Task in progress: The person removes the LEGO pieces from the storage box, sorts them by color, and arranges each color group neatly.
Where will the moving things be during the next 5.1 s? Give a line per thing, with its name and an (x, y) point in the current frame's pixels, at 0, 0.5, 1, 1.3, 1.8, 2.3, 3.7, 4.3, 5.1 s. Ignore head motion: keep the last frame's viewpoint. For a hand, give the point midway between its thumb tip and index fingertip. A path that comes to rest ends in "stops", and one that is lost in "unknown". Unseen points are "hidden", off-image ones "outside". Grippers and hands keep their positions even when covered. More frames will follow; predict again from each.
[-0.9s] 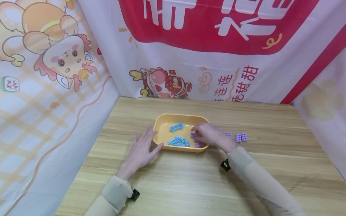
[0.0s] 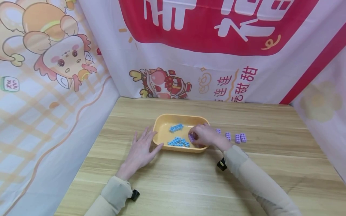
purple LEGO brick: (192, 137) (190, 134) (195, 130) (203, 129) (218, 129) (237, 131) (249, 138) stops
right hand: (188, 139) (186, 135) (192, 131) (199, 130) (214, 129) (233, 130) (245, 137) (238, 130) (208, 138)

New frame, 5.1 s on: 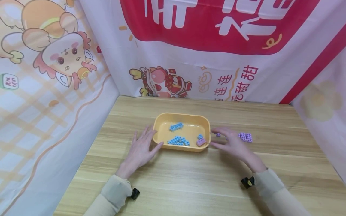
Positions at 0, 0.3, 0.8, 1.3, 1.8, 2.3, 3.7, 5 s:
purple LEGO brick: (201, 143) (201, 143) (200, 143) (199, 143) (199, 137) (196, 133) (254, 137) (255, 137)
right hand: (208, 137) (201, 137) (197, 142) (197, 143) (195, 143) (193, 134) (249, 136) (249, 129)

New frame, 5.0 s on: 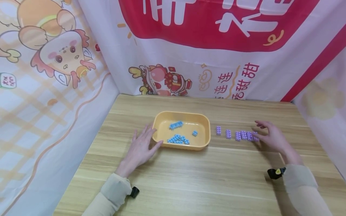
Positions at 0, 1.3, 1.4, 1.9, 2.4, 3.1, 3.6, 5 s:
long blue LEGO piece: (176, 125) (176, 125) (176, 125) (176, 125) (176, 125) (174, 125) (174, 126) (184, 119)
right hand: (250, 127) (199, 120) (196, 121) (187, 125) (178, 128) (171, 129) (171, 130) (179, 119)

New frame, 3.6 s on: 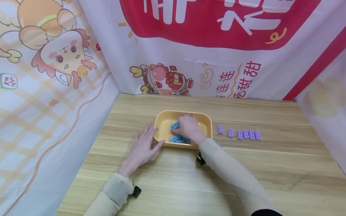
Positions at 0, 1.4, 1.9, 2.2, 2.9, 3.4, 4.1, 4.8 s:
long blue LEGO piece: (176, 125) (185, 119) (202, 123) (215, 128) (222, 145) (221, 146) (217, 144) (217, 144)
right hand: (173, 130) (181, 119) (196, 122) (209, 127) (217, 142) (215, 144) (215, 141) (197, 128)

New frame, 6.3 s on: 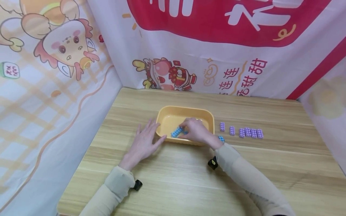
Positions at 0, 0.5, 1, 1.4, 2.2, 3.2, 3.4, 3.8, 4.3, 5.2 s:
long blue LEGO piece: (177, 132) (177, 130) (176, 130) (176, 129) (176, 128) (198, 125) (206, 125) (222, 132) (235, 143) (234, 149)
right hand: (176, 132) (174, 130) (172, 131) (172, 131) (173, 129) (194, 125) (203, 125) (218, 131) (231, 143) (230, 148)

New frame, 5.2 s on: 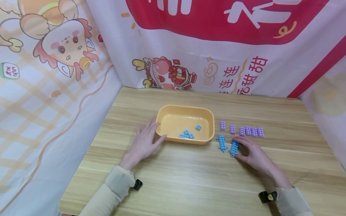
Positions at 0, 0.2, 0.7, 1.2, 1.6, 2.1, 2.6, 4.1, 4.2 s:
short blue LEGO brick: (184, 136) (184, 136) (184, 136) (184, 136) (184, 136) (184, 136) (184, 136) (198, 124) (204, 124)
right hand: (230, 147) (230, 146) (231, 139) (220, 127) (206, 127) (193, 128) (184, 134) (193, 126) (200, 125)

